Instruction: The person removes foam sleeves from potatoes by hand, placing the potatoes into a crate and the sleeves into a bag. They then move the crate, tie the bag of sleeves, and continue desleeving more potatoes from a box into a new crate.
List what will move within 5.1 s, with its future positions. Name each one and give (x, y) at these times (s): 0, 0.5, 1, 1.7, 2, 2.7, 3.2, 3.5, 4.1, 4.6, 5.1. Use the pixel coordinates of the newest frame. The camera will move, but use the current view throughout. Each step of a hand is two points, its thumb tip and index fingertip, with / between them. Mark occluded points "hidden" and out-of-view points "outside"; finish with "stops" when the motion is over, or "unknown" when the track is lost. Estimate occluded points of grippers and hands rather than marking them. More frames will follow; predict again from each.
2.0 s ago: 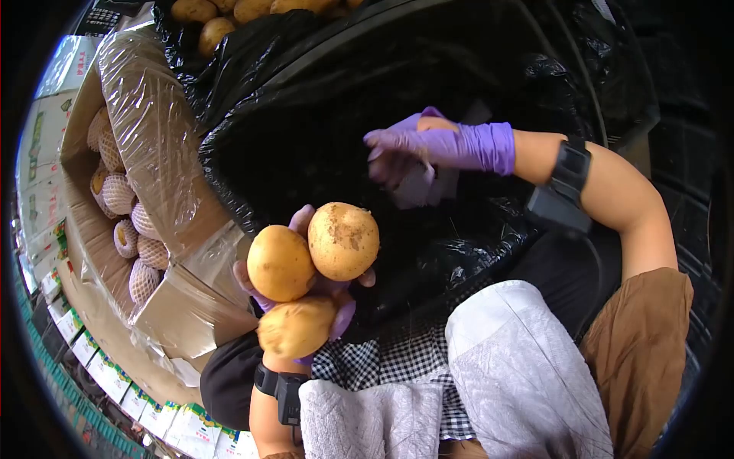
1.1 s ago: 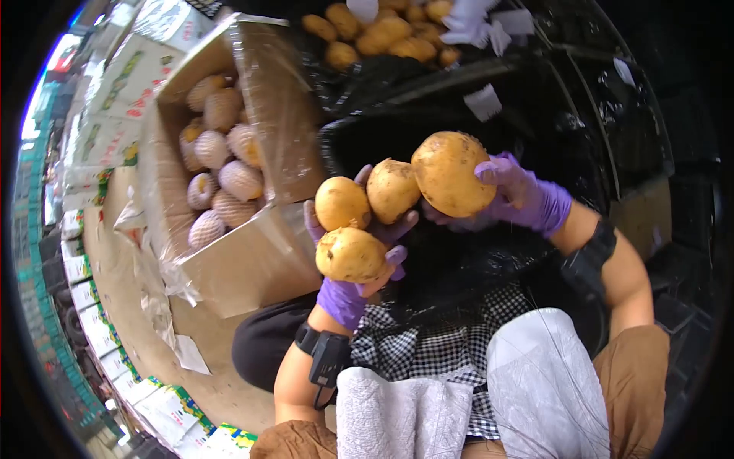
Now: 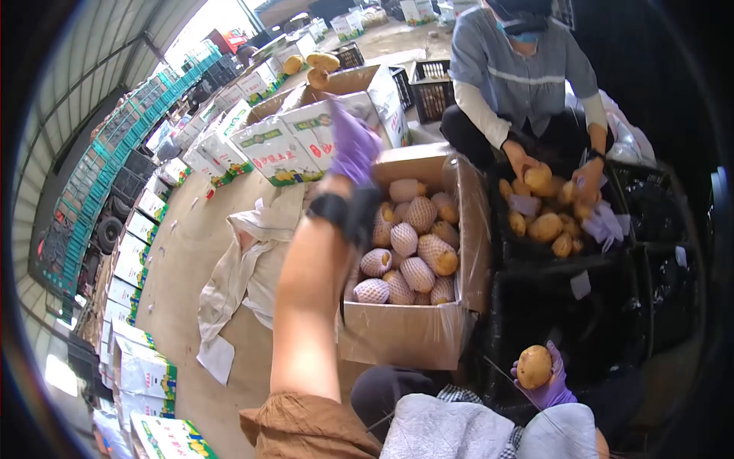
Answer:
large potato: (534, 367) (503, 374) (513, 366) (508, 380) (498, 388) (495, 374) (490, 362) (496, 345) (408, 268) (398, 266) (398, 266)
white foam net sleeve: hidden hidden hidden (517, 352) (538, 356) (512, 343) (495, 350) (500, 329) (400, 271) stops
bunch of foam sleeves: (552, 355) (552, 355) (552, 355) (552, 355) (552, 355) (552, 355) (552, 355) (552, 355) (552, 355) (552, 355) (533, 352)
left hand: (357, 97)/(371, 100) (530, 361)/(524, 344) (524, 336)/(522, 330) (516, 348)/(517, 337) (518, 353)/(522, 350) (499, 325)/(517, 339) (483, 320)/(504, 335) (486, 321)/(503, 320) (443, 308)/(452, 295) (503, 321)/(506, 317) (513, 328)/(515, 326)
right hand: (554, 341)/(525, 354) (544, 345)/(531, 359) (547, 334)/(551, 330) (519, 349)/(519, 334) (537, 328)/(535, 327) (510, 331)/(514, 317) (495, 371)/(490, 364) (498, 366)/(507, 349) (464, 316)/(466, 308) (575, 295)/(586, 285) (539, 353)/(543, 340)

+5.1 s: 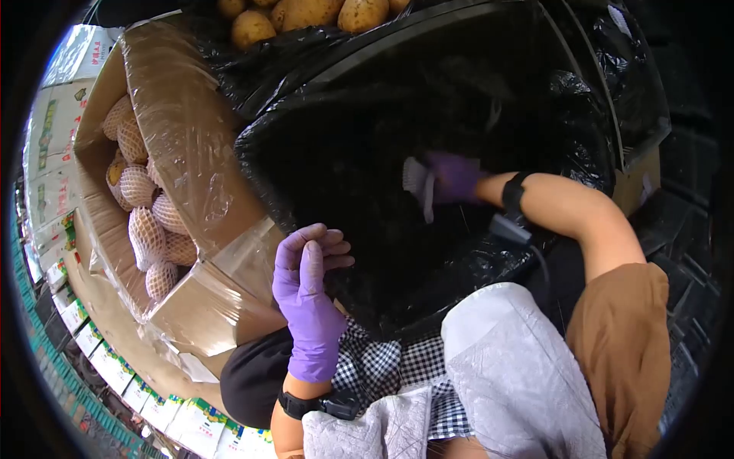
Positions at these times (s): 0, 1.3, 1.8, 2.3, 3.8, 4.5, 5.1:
bunch of foam sleeves: (420, 186) (416, 284) (417, 297) (403, 316) (368, 307) (243, 313) (179, 331)
small potato: hidden (378, 234) (438, 193) (464, 225) (435, 129) (406, 154) (163, 317)
black plastic liner bag: (419, 172) (419, 172) (419, 172) (424, 228) (385, 203) (411, 210) (411, 210)
left hand: (312, 245)/(321, 228) (408, 293)/(419, 265) (409, 307)/(420, 281) (401, 312)/(401, 272) (349, 320)/(345, 292) (236, 320)/(186, 271) (162, 336)/(148, 319)
right hand: (430, 183)/(427, 158) (382, 235)/(379, 226) (443, 220)/(423, 182) (469, 242)/(450, 195) (448, 172)/(442, 164) (403, 121)/(382, 146) (119, 275)/(145, 273)

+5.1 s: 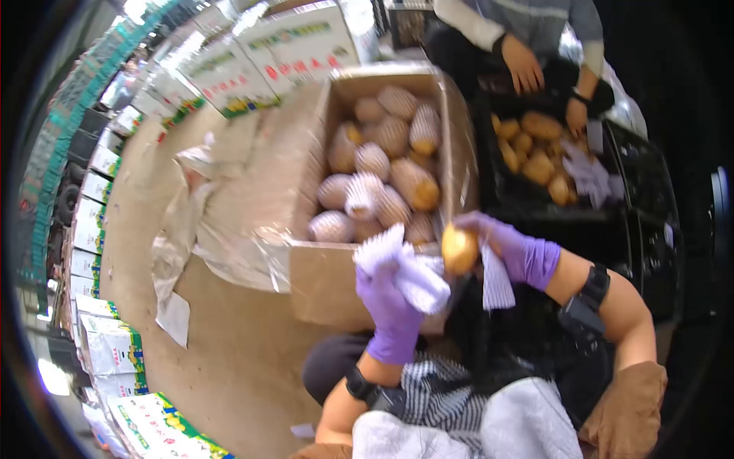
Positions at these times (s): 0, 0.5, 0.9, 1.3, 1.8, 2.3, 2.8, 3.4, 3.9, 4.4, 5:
bunch of foam sleeves: (404, 270) (452, 274) (495, 325) (514, 317) (505, 319) (546, 234) (539, 159) (539, 141) stops
small potato: (459, 247) outside hidden hidden hidden hidden hidden hidden hidden hidden hidden
black plastic liner bag: (550, 293) (550, 293) (550, 293) (550, 293) (550, 293) (550, 293) (565, 288) (540, 315) (511, 335) (545, 254) (561, 249)
left hand: (394, 259)/(391, 241) (450, 268)/(434, 233) (511, 309)/(506, 289) (520, 303)/(515, 282) (517, 302)/(514, 283) (587, 209)/(587, 210) (566, 175)/(552, 149) (499, 262)/(513, 227) (484, 348)/(485, 333) (547, 352)/(538, 310) (568, 321)/(566, 280)
right hand: (460, 202)/(447, 218) (422, 185)/(414, 173) (530, 284)/(519, 259) (559, 291)/(556, 295) (557, 315)/(552, 303) (622, 250)/(611, 240) (594, 221)/(593, 204) (591, 331)/(590, 332) (498, 389)/(494, 363) (541, 363)/(579, 319) (601, 314)/(602, 302)

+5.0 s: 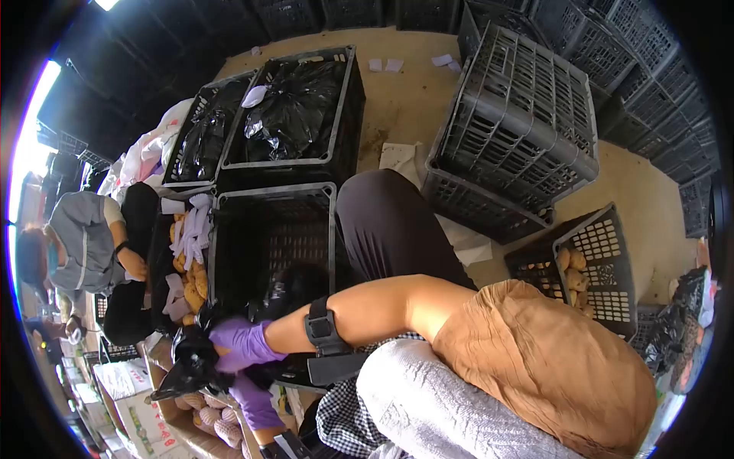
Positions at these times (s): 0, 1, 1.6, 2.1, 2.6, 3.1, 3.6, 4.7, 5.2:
black plastic liner bag: (212, 344) (277, 330) (274, 350) (146, 255) (161, 268) hidden hidden hidden hidden
empty black plastic crate: (275, 252) (275, 252) (275, 252) (275, 252) (284, 288) (237, 212) outside (535, 61) (529, 83)
left hand: (255, 350)/(231, 342) (275, 347)/(252, 343) (250, 367)/(246, 354) (259, 377)/(252, 383) (289, 381)/(275, 377) (208, 408)/(192, 390) (333, 129)/(293, 88) (423, 66)/(457, 80) (433, 74)/(416, 81)
right hand: (220, 360)/(220, 344) (242, 353)/(237, 335) (255, 351)/(249, 345) (162, 256)/(162, 224) (290, 195)/(279, 180) (293, 43)/(279, 40) unknown

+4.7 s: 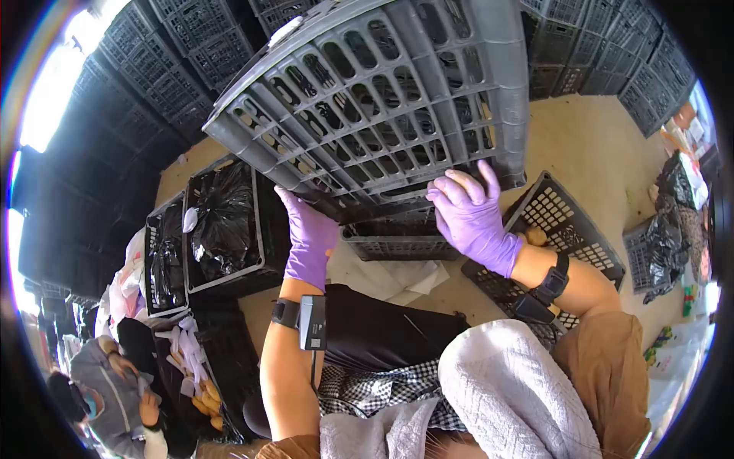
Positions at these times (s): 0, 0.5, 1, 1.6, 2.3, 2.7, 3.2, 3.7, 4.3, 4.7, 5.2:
empty black plastic crate: (378, 103) (376, 134) (398, 140) (359, 158) (359, 158) (359, 158) hidden hidden hidden hidden hidden
black crate holding a tied bag: (229, 227) (229, 227) (229, 227) (231, 231) (267, 306) (290, 345) (292, 345) (290, 347) (297, 378) stops
knotted full black plastic bag: (224, 220) (224, 220) (224, 220) (227, 224) (256, 307) (283, 341) (284, 343) (283, 347) (288, 382) (282, 385) (287, 377)
left hand: (273, 182)/(310, 172) (286, 182)/(286, 182) (332, 201)/(318, 196) (232, 266)/(238, 275) (284, 369)/(281, 368) (295, 420)/(295, 419) (268, 415)/(276, 419) (273, 413)/(280, 413) (293, 443)/(298, 445) (275, 430)/(261, 424) (258, 385)/(249, 383)
right hand: (441, 209)/(436, 197) (472, 170)/(494, 132) (483, 209)/(485, 199) (251, 237)/(263, 238) (290, 241)/(303, 241) (282, 242)/(290, 237) (260, 272)/(267, 265) (251, 284)/(257, 272) (236, 349)/(222, 325) (237, 384)/(231, 389) (227, 380)/(219, 376)

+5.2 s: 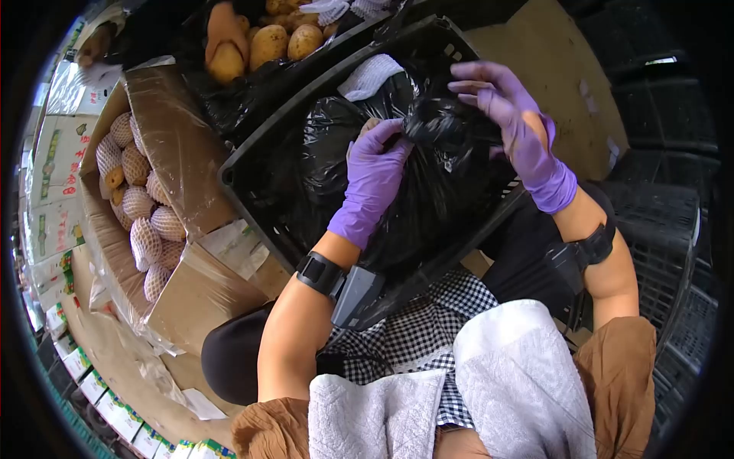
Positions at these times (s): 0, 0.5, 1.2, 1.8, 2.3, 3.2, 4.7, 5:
knotted full black plastic bag: (396, 166) (392, 163) (413, 176) (402, 174) (398, 172) (397, 168) (425, 190) (433, 202)
left hand: (401, 138)/(401, 121) (431, 136)/(418, 107) (412, 153)/(421, 137) (418, 141)/(413, 125) (425, 147)/(421, 135) (419, 153)/(416, 134) (378, 228)/(373, 205) (404, 241)/(415, 291)
right hand: (473, 104)/(461, 79) (451, 127)/(437, 119) (442, 137)/(430, 116) (444, 142)/(436, 116) (432, 134)/(429, 114) (433, 139)/(428, 119) (427, 206)/(412, 191) (421, 197)/(413, 185)

